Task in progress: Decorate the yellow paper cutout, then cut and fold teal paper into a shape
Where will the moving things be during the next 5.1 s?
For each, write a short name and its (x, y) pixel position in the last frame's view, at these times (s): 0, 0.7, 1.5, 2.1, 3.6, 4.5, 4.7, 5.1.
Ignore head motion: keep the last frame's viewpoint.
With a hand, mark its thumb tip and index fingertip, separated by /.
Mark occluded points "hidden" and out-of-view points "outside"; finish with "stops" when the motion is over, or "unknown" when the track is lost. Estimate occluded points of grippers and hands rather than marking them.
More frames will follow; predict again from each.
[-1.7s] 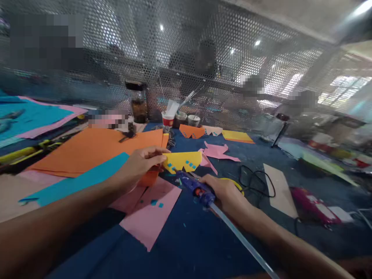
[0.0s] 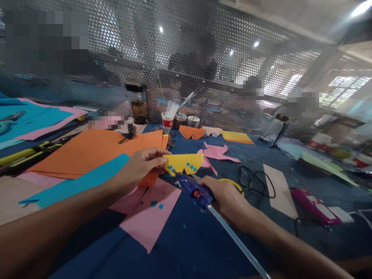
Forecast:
yellow paper cutout with teal squares: (183, 163) (183, 163) (182, 159) (179, 155) (188, 157) (191, 159) stops
blue hot glue gun: (195, 191) (195, 191) (197, 189) (186, 208) (188, 212) stops
left hand: (171, 159)/(170, 156) (171, 158)/(171, 156) (169, 156)/(169, 154) (167, 153)/(167, 150) (172, 157)/(170, 153) (176, 161)/(174, 156) stops
right hand: (206, 199)/(197, 190) (206, 201)/(198, 192) (207, 201)/(198, 190) (205, 215)/(189, 197) (178, 175)/(177, 177) (179, 178)/(181, 181) stops

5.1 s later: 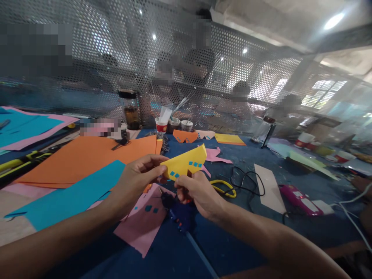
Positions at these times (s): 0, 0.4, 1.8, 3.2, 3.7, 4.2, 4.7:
left hand: (170, 166)/(169, 161) (169, 165)/(168, 161) (168, 164)/(167, 160) (174, 177)/(173, 164) (174, 177)/(172, 163) (173, 178)/(172, 163) (172, 180)/(172, 163)

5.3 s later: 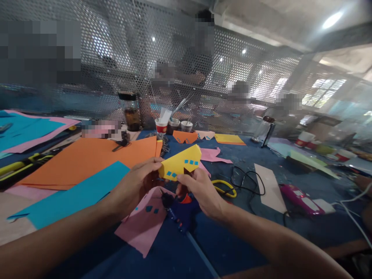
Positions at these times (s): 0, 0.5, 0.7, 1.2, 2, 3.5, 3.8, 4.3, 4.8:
yellow paper cutout with teal squares: (181, 162) (182, 162) (180, 161) (170, 152) (189, 164) (188, 164) (187, 163) (180, 157) (179, 157)
left hand: (165, 163)/(168, 167) (167, 164)/(170, 167) (165, 163)/(166, 165) (156, 154)/(157, 158) (176, 171)/(175, 173) (175, 171)/(173, 173) (173, 170)/(172, 172) (167, 162)/(164, 162) (166, 162)/(165, 164)
right hand: (176, 177)/(175, 184) (177, 177)/(175, 184) (178, 174)/(176, 179) (192, 191)/(184, 194) (182, 183)/(181, 180) (180, 185)/(177, 172) (181, 182)/(179, 174) (188, 174)/(190, 172) (186, 177)/(188, 179)

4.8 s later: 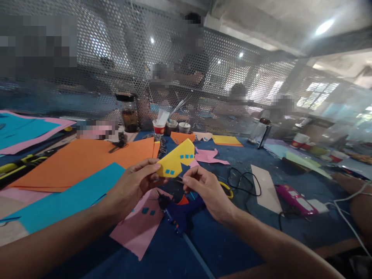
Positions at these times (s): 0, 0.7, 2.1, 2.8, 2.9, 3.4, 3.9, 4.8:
yellow paper cutout with teal squares: (176, 159) (165, 152) (162, 153) (165, 155) stops
blue hot glue gun: (177, 214) (177, 214) (192, 176) (186, 179) stops
left hand: (163, 164)/(162, 165) (155, 154)/(156, 156) (154, 158)/(152, 159) (156, 158)/(155, 161) stops
right hand: (182, 178)/(185, 180) (196, 204)/(180, 199) (185, 187)/(186, 184) (180, 188)/(188, 190) (180, 188)/(189, 191) (182, 189)/(188, 189) stops

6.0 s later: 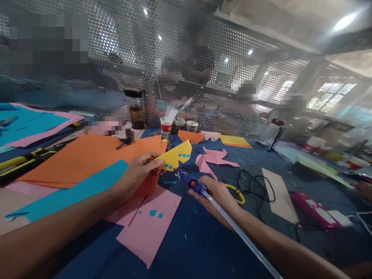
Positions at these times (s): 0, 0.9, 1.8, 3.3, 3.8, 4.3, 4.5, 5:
blue hot glue gun: (194, 184) (194, 183) (194, 183) (187, 214) (191, 201) (196, 188) (195, 189) (193, 191)
small teal paper square: (160, 215) (160, 215) (160, 215) (160, 215) (169, 188) (176, 168) (175, 169) hidden
right hand: (192, 191)/(198, 191) (193, 191)/(199, 192) (192, 190)/(198, 190) (192, 231)/(200, 222) (193, 217)/(200, 213) (201, 197)/(195, 187) stops

